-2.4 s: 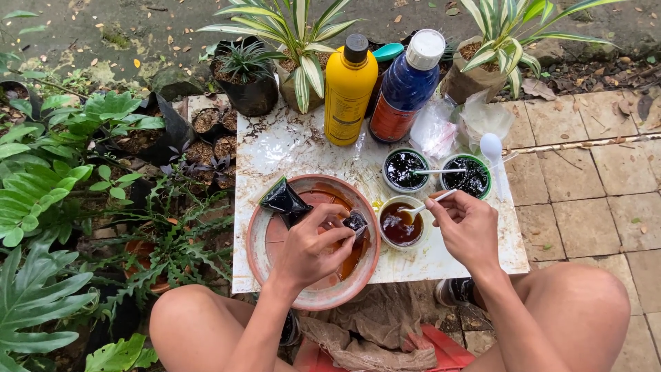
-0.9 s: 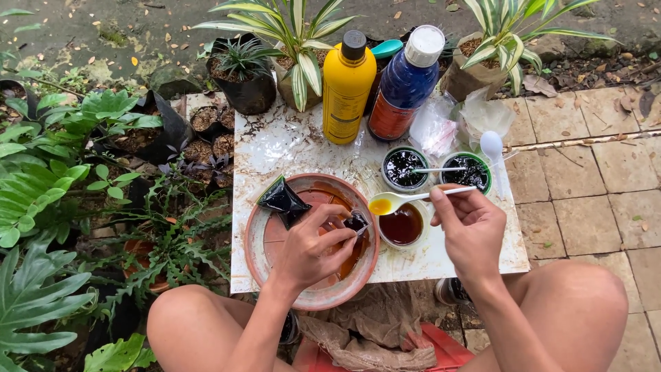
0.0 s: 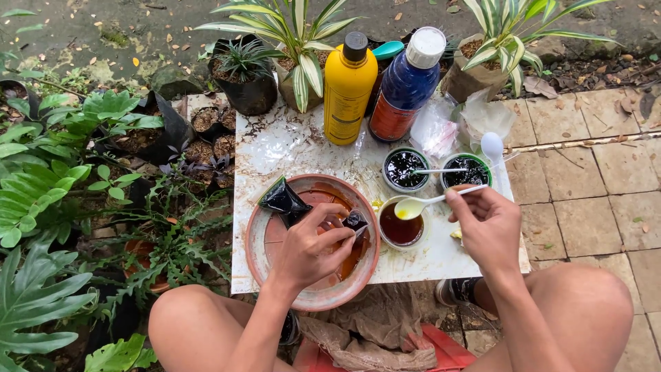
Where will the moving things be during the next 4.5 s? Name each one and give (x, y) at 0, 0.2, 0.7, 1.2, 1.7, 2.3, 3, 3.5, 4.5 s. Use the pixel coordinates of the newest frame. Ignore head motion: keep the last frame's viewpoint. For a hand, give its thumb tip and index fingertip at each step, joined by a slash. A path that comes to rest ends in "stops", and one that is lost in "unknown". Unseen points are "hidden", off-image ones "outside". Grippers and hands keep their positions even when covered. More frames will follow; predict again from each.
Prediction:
white plastic spoon, stained yellow: (436, 199) (421, 211) (427, 205) (429, 204) (419, 198) (399, 209) (425, 210) (425, 208) (433, 198)
right hand: (448, 193)/(451, 186) (429, 204)/(432, 197) (429, 202)/(433, 197) (443, 196)/(443, 191) (433, 190)/(437, 185) (409, 212)/(408, 205) (432, 204)/(435, 197) (428, 204)/(431, 198) (447, 190)/(449, 184)

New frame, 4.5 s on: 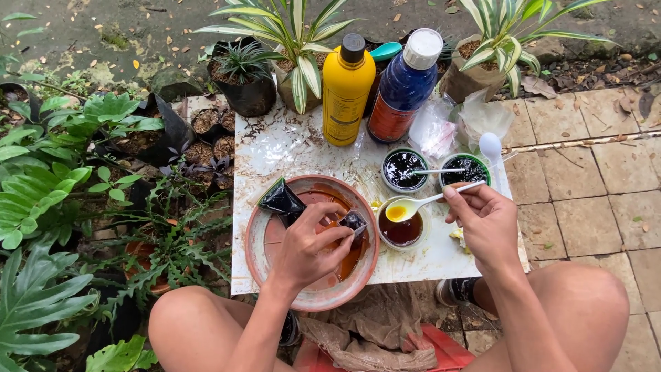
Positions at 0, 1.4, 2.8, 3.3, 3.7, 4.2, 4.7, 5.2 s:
right hand: (445, 190)/(447, 184) (446, 197)/(450, 189) (425, 205)/(426, 199) (425, 206)/(426, 199) (424, 205)/(426, 199) (425, 203)/(426, 199) (435, 199)/(435, 193) (441, 192)/(442, 188)

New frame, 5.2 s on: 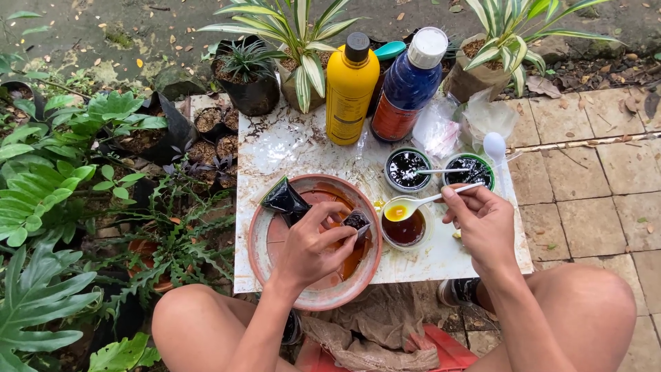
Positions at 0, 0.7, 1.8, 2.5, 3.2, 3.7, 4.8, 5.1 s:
white plastic spoon, stained yellow: (430, 198) (398, 211) (426, 208) (433, 203) (403, 202) (434, 196) (428, 207) (430, 205)
right hand: (444, 192)/(446, 188) (410, 212)/(410, 205) (429, 204)/(432, 198) (451, 196)/(451, 192) (418, 197)/(418, 192) (450, 195)/(450, 186) (431, 202)/(433, 197) (438, 201)/(439, 194)

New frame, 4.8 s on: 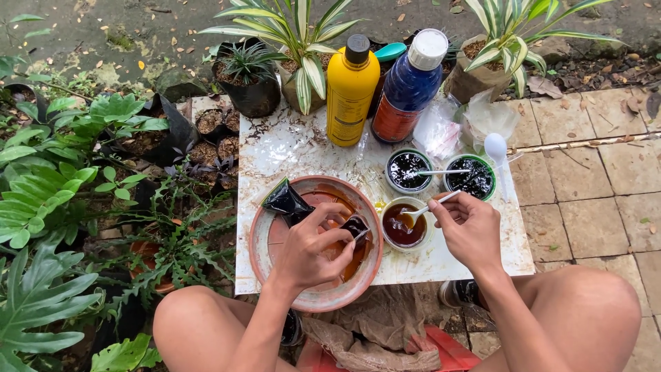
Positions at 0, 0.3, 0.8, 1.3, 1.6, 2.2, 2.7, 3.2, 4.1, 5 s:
white plastic spoon, stained yellow: (429, 208) (430, 207) (437, 202) (407, 204) (389, 221) (427, 214) (437, 204) stops
left hand: (353, 242)/(346, 244) (351, 241)/(345, 244) (353, 241)/(347, 241) (353, 239)/(349, 240) (353, 239)/(350, 239) (352, 238)/(350, 239) (351, 238)/(348, 238) (352, 237)/(350, 237) (348, 231)/(347, 193) (350, 228)/(352, 198)
right hand: (432, 203)/(434, 198) (438, 202)/(440, 195) (453, 194)/(453, 189) (420, 199)/(422, 193) (403, 221)/(401, 214) (434, 208)/(439, 201) (449, 197)/(471, 181) (379, 235)/(380, 217) (375, 225)/(373, 227) (373, 226)/(371, 226)

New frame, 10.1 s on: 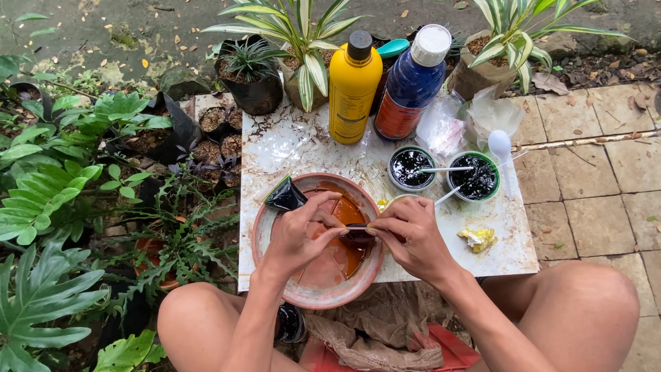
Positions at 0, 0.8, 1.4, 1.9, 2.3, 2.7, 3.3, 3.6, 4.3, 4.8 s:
white plastic spoon, stained yellow: (441, 200) (441, 200) (441, 200) (441, 200) (441, 200) (441, 200) (441, 200) (441, 200) (441, 200) (408, 210)
small zip bag of amber liquid: (356, 234) (356, 234) (356, 228) (324, 196) (322, 190) (321, 192) (320, 192) (320, 191) (314, 192) (314, 192)
left hand: (342, 232)/(343, 194) (352, 234)/(353, 202) (354, 224)/(352, 196) (313, 181)/(298, 152) (306, 170)/(294, 147) (303, 172)/(292, 151) (303, 173)/(292, 150) (302, 173)/(288, 148) (252, 167)/(216, 147) (245, 167)/(206, 150)
right hand: (371, 227)/(372, 229) (375, 229)/(376, 232) (371, 229)/(374, 222) (385, 224)/(387, 212) (403, 212)/(404, 203) (420, 199)/(421, 192) (433, 197)/(436, 183) (428, 207)/(432, 182) (398, 248)/(405, 186) (398, 236)/(412, 172)

